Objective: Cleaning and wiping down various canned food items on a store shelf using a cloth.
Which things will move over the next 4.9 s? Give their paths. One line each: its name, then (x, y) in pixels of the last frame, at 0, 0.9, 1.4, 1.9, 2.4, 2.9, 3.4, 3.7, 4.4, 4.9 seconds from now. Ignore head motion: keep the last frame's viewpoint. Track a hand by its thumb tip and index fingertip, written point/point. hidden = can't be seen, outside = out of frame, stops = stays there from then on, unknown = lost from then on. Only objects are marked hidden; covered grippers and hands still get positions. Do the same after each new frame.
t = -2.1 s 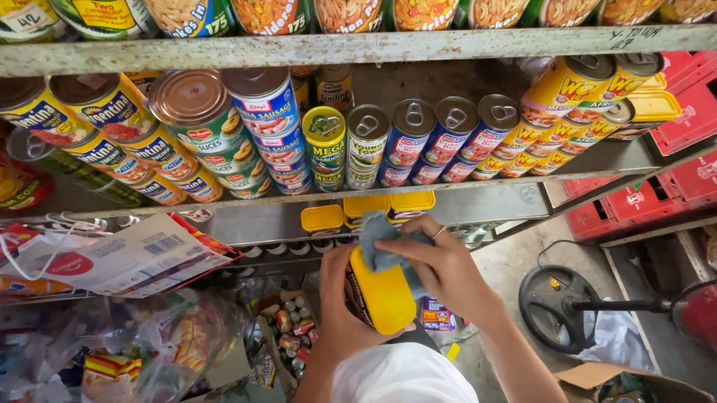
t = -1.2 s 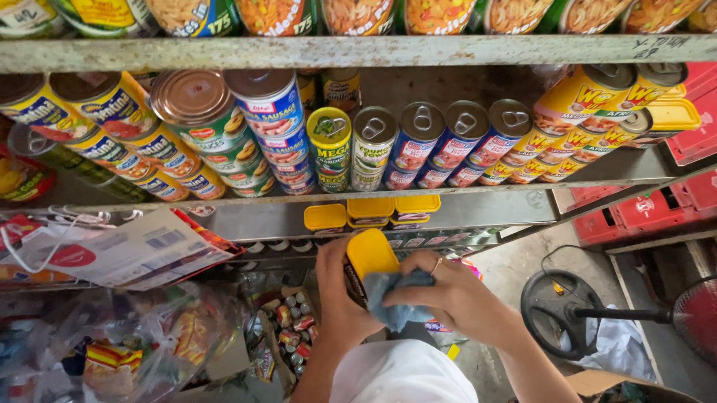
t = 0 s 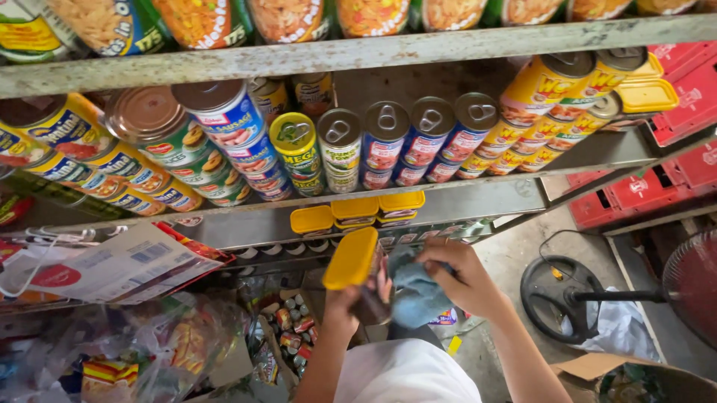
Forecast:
blue-grey cleaning cloth: (417, 291) (494, 309) (597, 281) (598, 220) (605, 209) (606, 138) (598, 175) (604, 149) (428, 243) (346, 276)
rectangular luncheon meat can with yellow lid: (358, 272) (505, 250) (650, 217) (712, 144) (712, 76) (667, 70) (653, 72) (650, 75) (623, 82) (623, 82)
left hand: (349, 290)/(367, 263) (448, 244)/(447, 226) (565, 240)/(566, 194) (613, 172)/(615, 137) (645, 142)/(612, 88) (628, 144)/(582, 106) (625, 145)/(576, 103) (625, 158)/(583, 117) (427, 250)/(423, 241) (323, 243)/(312, 231)
right hand: (429, 273)/(418, 269) (501, 272)/(496, 251) (589, 240)/(605, 207) (629, 171)/(648, 156) (634, 115)/(656, 98) (611, 130)/(644, 87) (602, 135)/(630, 91) (601, 141)/(624, 101) (430, 237)/(431, 228) (351, 245)/(342, 226)

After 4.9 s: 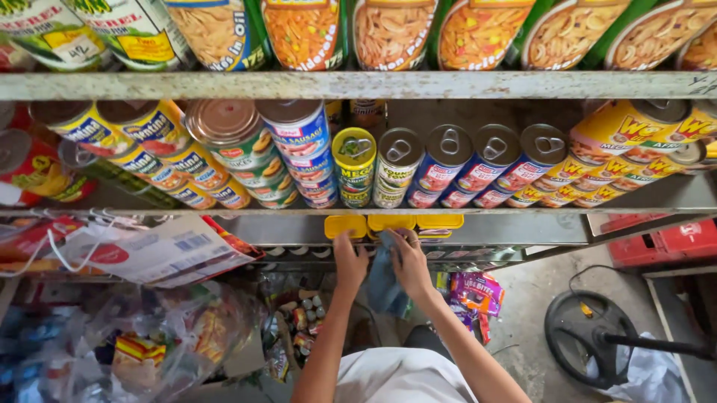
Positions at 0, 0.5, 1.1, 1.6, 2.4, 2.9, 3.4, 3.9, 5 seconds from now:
blue-grey cleaning cloth: (385, 280) (372, 266) (403, 281) (362, 298) (380, 270) (364, 309) (411, 286) (389, 298) (419, 280)
rectangular luncheon meat can with yellow lid: (344, 227) (355, 230) (343, 258) (370, 325) (382, 318) (378, 336) (402, 309) (378, 325) (390, 317)
left hand: (361, 244)/(353, 230) (347, 231)/(337, 221) (355, 265)/(335, 250) (401, 322)/(378, 289) (405, 316)/(384, 289) (415, 334)/(386, 300) (419, 318)/(389, 284) (416, 319)/(394, 293) (411, 331)/(376, 304)
right hand: (394, 250)/(388, 229) (376, 259)/(372, 244) (407, 287)/(406, 259) (395, 313)/(383, 281) (408, 291)/(398, 283) (395, 337)/(374, 300) (453, 306)/(440, 298) (381, 320)/(361, 300) (437, 266)/(423, 262)

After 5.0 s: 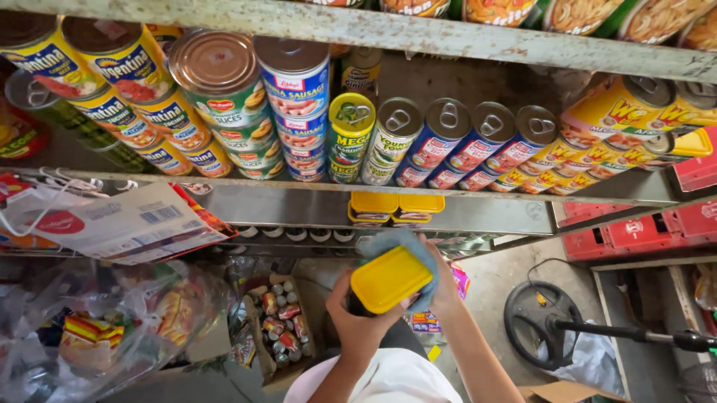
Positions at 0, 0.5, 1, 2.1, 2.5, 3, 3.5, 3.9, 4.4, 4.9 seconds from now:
blue-grey cleaning cloth: (408, 253) (367, 242) (405, 260) (409, 250) (437, 249) (437, 258) (431, 239) (413, 237) (418, 231) (423, 254)
rectangular luncheon meat can with yellow lid: (389, 281) (352, 238) (373, 259) (379, 244) (400, 261) (414, 250) (396, 238) (385, 270) (387, 260) (393, 261)
left hand: (405, 298)/(370, 272) (340, 254)/(346, 244) (346, 260)/(359, 248) (413, 271)/(394, 233) (415, 296)/(409, 252) (401, 246)/(391, 228) (388, 246)/(381, 220) (390, 260)/(387, 240) (355, 251)/(381, 245) (388, 246)/(385, 234)
right hand: (426, 240)/(412, 236) (377, 278)/(371, 247) (418, 238)/(404, 222) (424, 262)/(425, 218) (455, 246)/(441, 205) (450, 234)/(437, 222) (444, 221)/(437, 207) (426, 224)/(456, 187) (403, 244)/(435, 199) (423, 225)/(430, 210)

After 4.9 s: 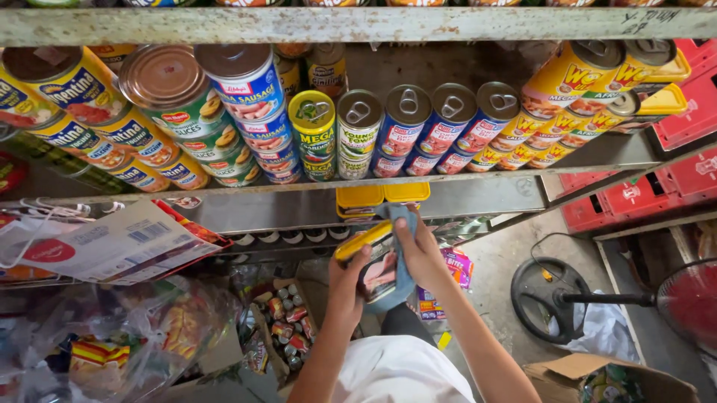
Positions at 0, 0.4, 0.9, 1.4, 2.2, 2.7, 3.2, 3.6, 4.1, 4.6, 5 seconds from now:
blue-grey cleaning cloth: (401, 252) (407, 259) (372, 260) (386, 252) (378, 281) (377, 234) (374, 278) (419, 216) (331, 231) (382, 245) (357, 237)
rectangular luncheon meat can with yellow lid: (372, 263) (365, 259) (358, 244) (358, 259) (344, 253) (366, 268) (354, 256) (348, 260) (318, 265) (345, 252) (324, 239)
left hand: (364, 249)/(362, 237) (336, 238)/(353, 236) (331, 243)/(357, 233) (335, 246)/(352, 236) (318, 244)/(340, 234) (340, 252)/(356, 246) (326, 245)/(351, 238) (319, 250)/(346, 242) (330, 259)/(327, 249) (349, 261)/(338, 246) (326, 246)/(328, 242)
right hand: (396, 224)/(403, 207) (420, 213)/(413, 203) (366, 285)/(340, 266) (401, 255)/(364, 234) (400, 278)/(359, 271) (389, 253)/(350, 239) (386, 282)/(347, 273) (432, 230)/(445, 210) (353, 244)/(356, 203) (385, 248)/(376, 219) (369, 280)/(356, 259)

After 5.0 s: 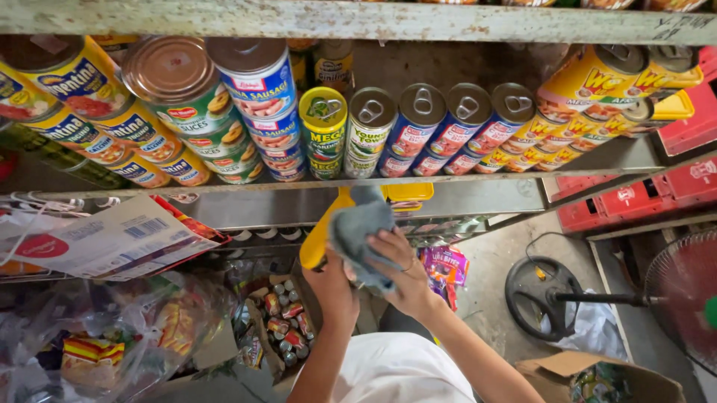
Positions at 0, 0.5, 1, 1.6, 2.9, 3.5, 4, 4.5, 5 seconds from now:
blue-grey cleaning cloth: (363, 237) (370, 242) (373, 235) (374, 243) (375, 250) (404, 261) (408, 234) (391, 217) (426, 280)
rectangular luncheon meat can with yellow lid: (327, 237) (358, 271) (366, 272) (387, 266) (373, 275) (371, 250) (367, 248) (367, 271) (385, 245)
left hand: (329, 245)/(331, 241) (386, 266)/(356, 242) (386, 269)/(358, 250) (394, 271)/(375, 250) (357, 250)/(362, 233) (326, 248)/(364, 227) (325, 242)/(356, 227) (336, 258)/(363, 246) (365, 234)/(372, 228)
right hand: (374, 281)/(362, 259) (388, 265)/(386, 233) (392, 276)/(378, 266) (377, 292)/(361, 278) (391, 272)/(384, 230) (418, 221)/(402, 210) (417, 233)/(412, 209) (400, 236)/(390, 216) (434, 249)/(426, 241)

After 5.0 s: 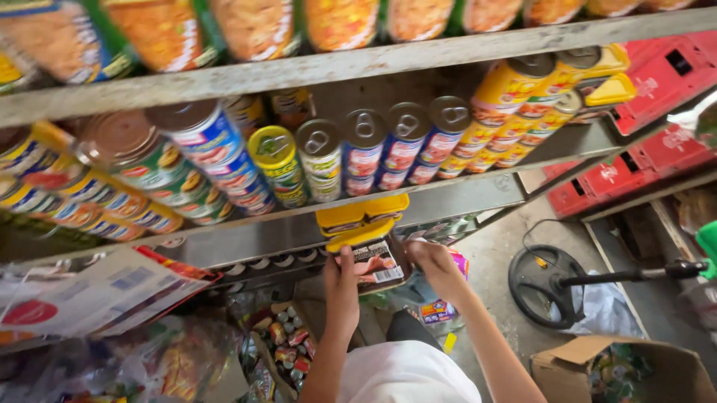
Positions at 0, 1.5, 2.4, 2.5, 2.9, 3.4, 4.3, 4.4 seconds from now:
blue-grey cleaning cloth: (412, 285) (632, 176) (619, 193) (621, 190) (604, 199) (598, 194) (606, 185) (609, 153)
rectangular luncheon meat can with yellow lid: (367, 257) (669, 96) (659, 71) (658, 70) (646, 72) (634, 70) (643, 75) (643, 75)
left hand: (345, 250)/(353, 243) (633, 142)/(621, 105) (638, 108)/(621, 69) (633, 107)/(618, 68) (628, 117)/(622, 76) (612, 117)/(604, 83) (616, 134)/(613, 98) (613, 163)/(612, 131)
right hand: (415, 253)/(407, 247) (665, 122)/outside (647, 105)/(684, 77) (649, 100)/(687, 66) (621, 114)/(662, 78) (619, 108)/(653, 75) (620, 120)/(653, 85) (617, 134)/(633, 112)

